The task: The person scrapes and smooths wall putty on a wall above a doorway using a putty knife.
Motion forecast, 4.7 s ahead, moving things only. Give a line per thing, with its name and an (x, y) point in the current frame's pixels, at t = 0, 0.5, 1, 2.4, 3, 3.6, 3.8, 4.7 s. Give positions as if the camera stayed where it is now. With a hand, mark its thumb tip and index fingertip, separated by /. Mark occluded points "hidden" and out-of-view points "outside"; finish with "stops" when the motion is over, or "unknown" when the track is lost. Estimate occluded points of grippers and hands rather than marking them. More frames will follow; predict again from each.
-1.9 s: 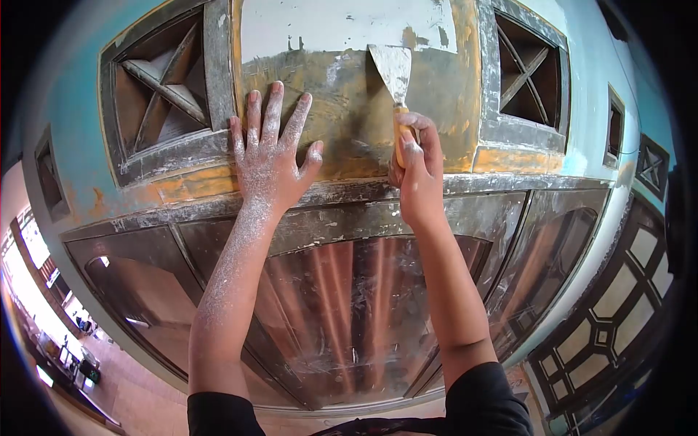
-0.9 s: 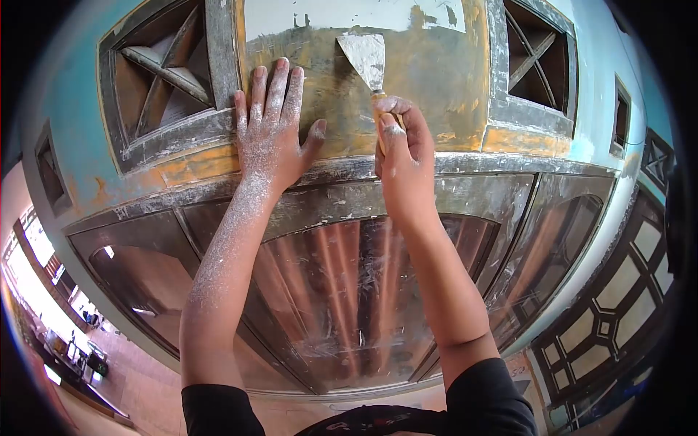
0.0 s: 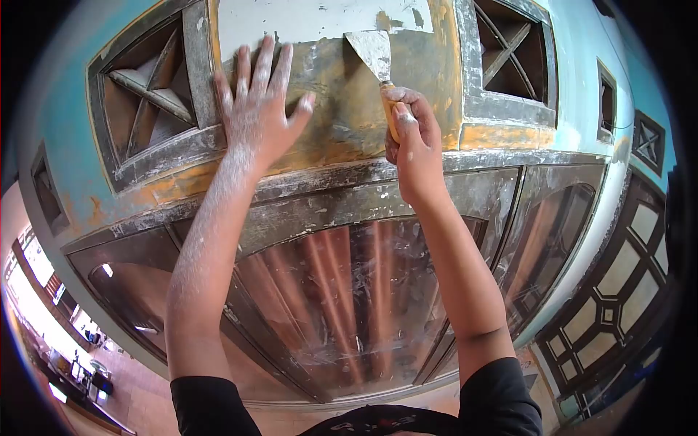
putty knife with yellow handle: (385, 81) (426, 93) (440, 64) (385, 65) (363, 106) (358, 71) (346, 107) (338, 79)
left hand: (305, 94)/(288, 44) (309, 70)/(296, 25) unknown
right hand: (396, 106)/(382, 97) (438, 115)/(425, 106) (455, 85)/(440, 75) (389, 90)/(378, 82) (369, 133)/(357, 122) (367, 100)/(355, 92) (349, 132)/(338, 123) (345, 104)/(340, 85)

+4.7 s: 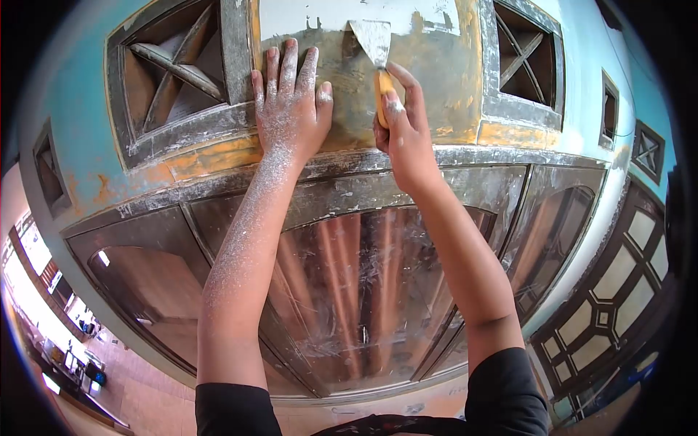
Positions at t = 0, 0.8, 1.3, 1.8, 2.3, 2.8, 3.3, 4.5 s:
putty knife with yellow handle: (381, 68) (309, 89) (281, 110) (283, 96) (282, 100) (281, 94) (278, 87) (282, 56)
left hand: (326, 85)/(312, 47) (325, 109)/(309, 94) (289, 130)/(287, 137) (293, 106)/(296, 121) (289, 108)/(293, 126) (289, 105)/(290, 127) (287, 96)/(288, 121) (291, 63)/(290, 93)
right hand: (388, 91)/(381, 74) (343, 162)/(335, 125) (415, 79)/(415, 50) (418, 79)/(419, 52) (420, 79)/(422, 55) (419, 82)/(421, 55) (409, 69)/(409, 33) (410, 65)/(412, 31)

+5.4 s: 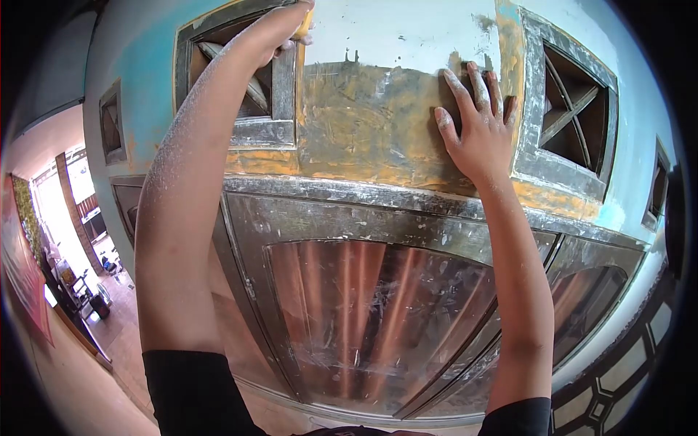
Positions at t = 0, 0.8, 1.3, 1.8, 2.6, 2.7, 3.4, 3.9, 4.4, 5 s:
putty knife with yellow handle: (305, 15) (305, 8) outside hidden hidden hidden hidden hidden outside outside
left hand: (316, 15)/(309, 28) (310, 25)/(300, 6) outside outside outside outside outside outside outside outside
right hand: (442, 108)/(448, 73) (445, 112)/(448, 75) (461, 75)/(467, 46) (465, 73)/(471, 43) (466, 85)/(469, 53) (466, 85)/(469, 53) unknown

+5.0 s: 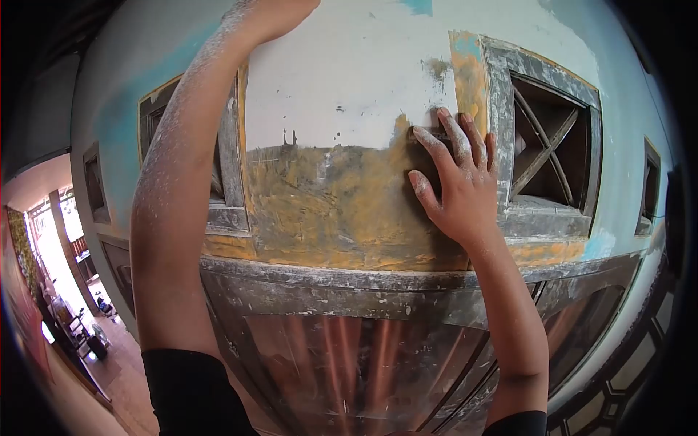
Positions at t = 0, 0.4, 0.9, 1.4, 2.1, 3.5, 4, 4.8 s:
putty knife with yellow handle: (285, 7) (293, 2) outside (299, 18) (292, 68) (374, 3) outside (408, 13)
left hand: outside outside outside outside (294, 84)/(331, 59) (302, 109)/(284, 65) unknown
right hand: (420, 173)/(421, 134) (420, 174)/(422, 135) (422, 177)/(424, 140) (421, 177)/(423, 140) (323, 140)/(327, 91) (377, 16)/(389, 4) (385, 10)/outside (409, 31)/(421, 20)

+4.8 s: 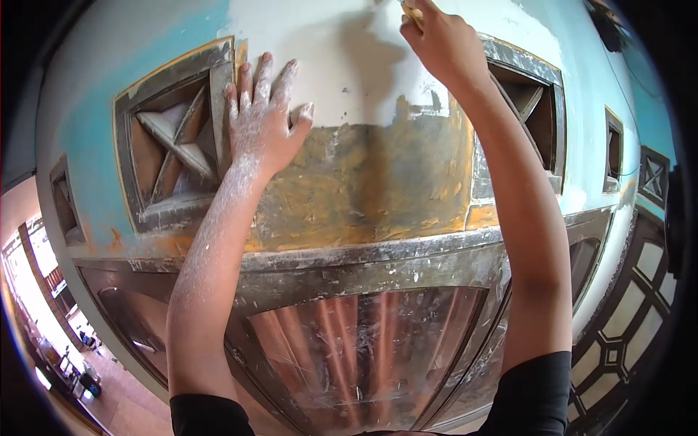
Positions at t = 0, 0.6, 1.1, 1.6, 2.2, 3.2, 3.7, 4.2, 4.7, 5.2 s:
putty knife with yellow handle: (408, 8) outside hidden hidden hidden (413, 28) (400, 50) (379, 125) (351, 116) (407, 121)
right hand: (410, 23)/(417, 14) (434, 1)/outside outside outside outside (411, 49)/(417, 33) (398, 78)/(405, 60) (375, 162)/(384, 140) (347, 145)/(360, 124) (403, 155)/(414, 134)

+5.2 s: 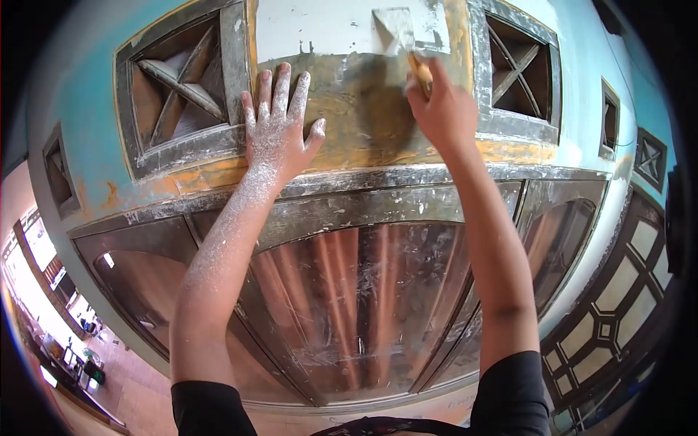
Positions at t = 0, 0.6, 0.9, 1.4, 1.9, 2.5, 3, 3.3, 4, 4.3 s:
putty knife with yellow handle: (411, 52) (425, 11) (442, 12) (477, 2) outside outside outside outside outside hidden
right hand: (409, 81)/(418, 65) (416, 29)/(429, 15) (437, 31)/(448, 17) (478, 14)/(485, 3) outside outside outside outside outside outside

